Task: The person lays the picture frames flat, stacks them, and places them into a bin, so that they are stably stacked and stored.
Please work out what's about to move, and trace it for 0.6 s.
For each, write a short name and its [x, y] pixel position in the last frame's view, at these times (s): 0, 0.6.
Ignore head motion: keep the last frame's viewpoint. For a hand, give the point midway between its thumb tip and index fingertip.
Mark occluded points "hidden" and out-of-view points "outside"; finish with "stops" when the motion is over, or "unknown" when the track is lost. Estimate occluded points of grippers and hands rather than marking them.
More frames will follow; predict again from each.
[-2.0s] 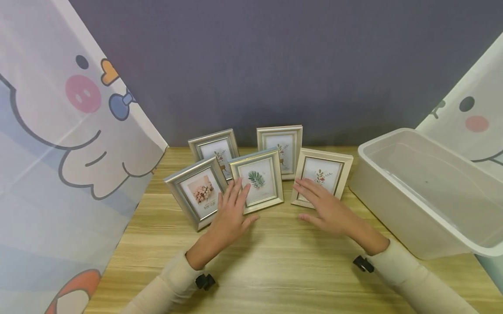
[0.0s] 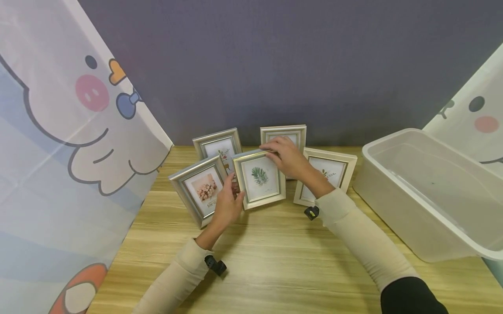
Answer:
right hand: [262, 151] [273, 149]

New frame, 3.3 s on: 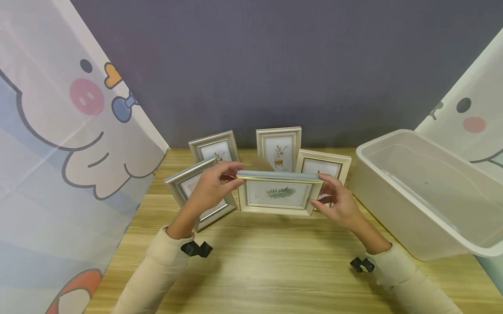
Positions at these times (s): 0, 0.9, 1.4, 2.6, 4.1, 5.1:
gold picture frame with green leaf print: [278, 193] [278, 195] [278, 195] [280, 197] [280, 226] [281, 236]
left hand: [243, 176] [241, 169] [242, 168] [245, 180] [250, 201] [253, 213]
right hand: [319, 192] [318, 194] [319, 193] [320, 196] [311, 207] [308, 219]

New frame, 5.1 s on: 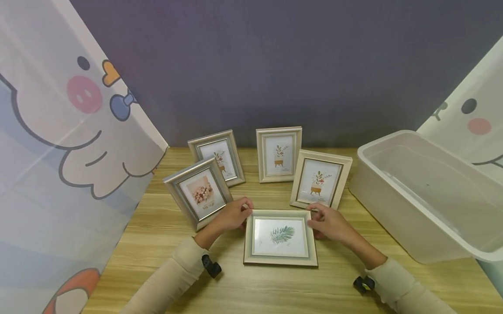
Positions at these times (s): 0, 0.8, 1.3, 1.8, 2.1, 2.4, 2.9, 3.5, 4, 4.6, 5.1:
left hand: [252, 214] [253, 216] [253, 214] [260, 202] [270, 195] [279, 191] [291, 189] [295, 188] [295, 188] [296, 187] [292, 183]
right hand: [308, 220] [308, 222] [310, 218] [315, 200] [319, 179] [320, 161] [317, 152] [316, 152] [317, 153] [318, 151] [326, 150]

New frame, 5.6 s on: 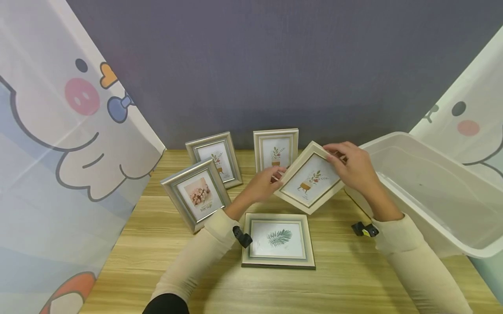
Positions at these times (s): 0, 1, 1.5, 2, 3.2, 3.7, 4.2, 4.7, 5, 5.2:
cream picture frame with potted plant print: [311, 179] [294, 180] [285, 184] [283, 188] stops
left hand: [286, 178] [273, 168] [271, 167] [270, 168] [257, 163] stops
right hand: [328, 152] [326, 164] [320, 178] [320, 181] [327, 181] stops

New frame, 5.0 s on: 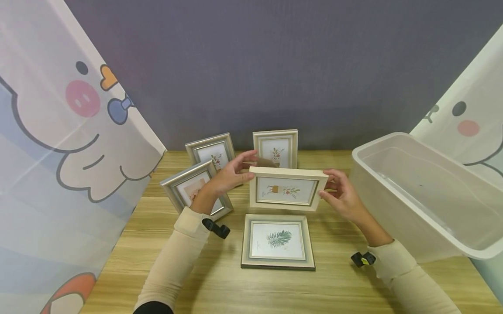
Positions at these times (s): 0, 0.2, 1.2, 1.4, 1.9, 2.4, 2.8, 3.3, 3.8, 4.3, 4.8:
cream picture frame with potted plant print: [285, 189] [285, 189] [283, 196] [280, 201] [279, 215] [279, 225] [278, 229] [278, 232] stops
left hand: [255, 163] [255, 166] [251, 175] [250, 177] [250, 190] [249, 202] [248, 207] [249, 210] [249, 212] [250, 213] [247, 209]
right hand: [325, 185] [325, 185] [320, 189] [318, 191] [312, 199] [307, 207] [305, 213] [304, 215] [303, 218] [303, 219] [303, 214]

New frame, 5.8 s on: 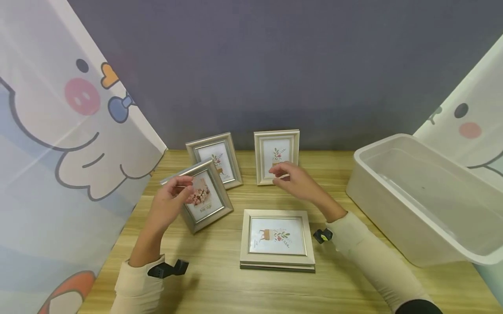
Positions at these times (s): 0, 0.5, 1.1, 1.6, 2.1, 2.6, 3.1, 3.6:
left hand: [189, 186] [151, 187] [173, 212] [179, 218] [181, 217] [177, 217] [173, 214] [175, 204]
right hand: [271, 178] [242, 166] [193, 166] [196, 168] [197, 167] [195, 163] [202, 162] [219, 163]

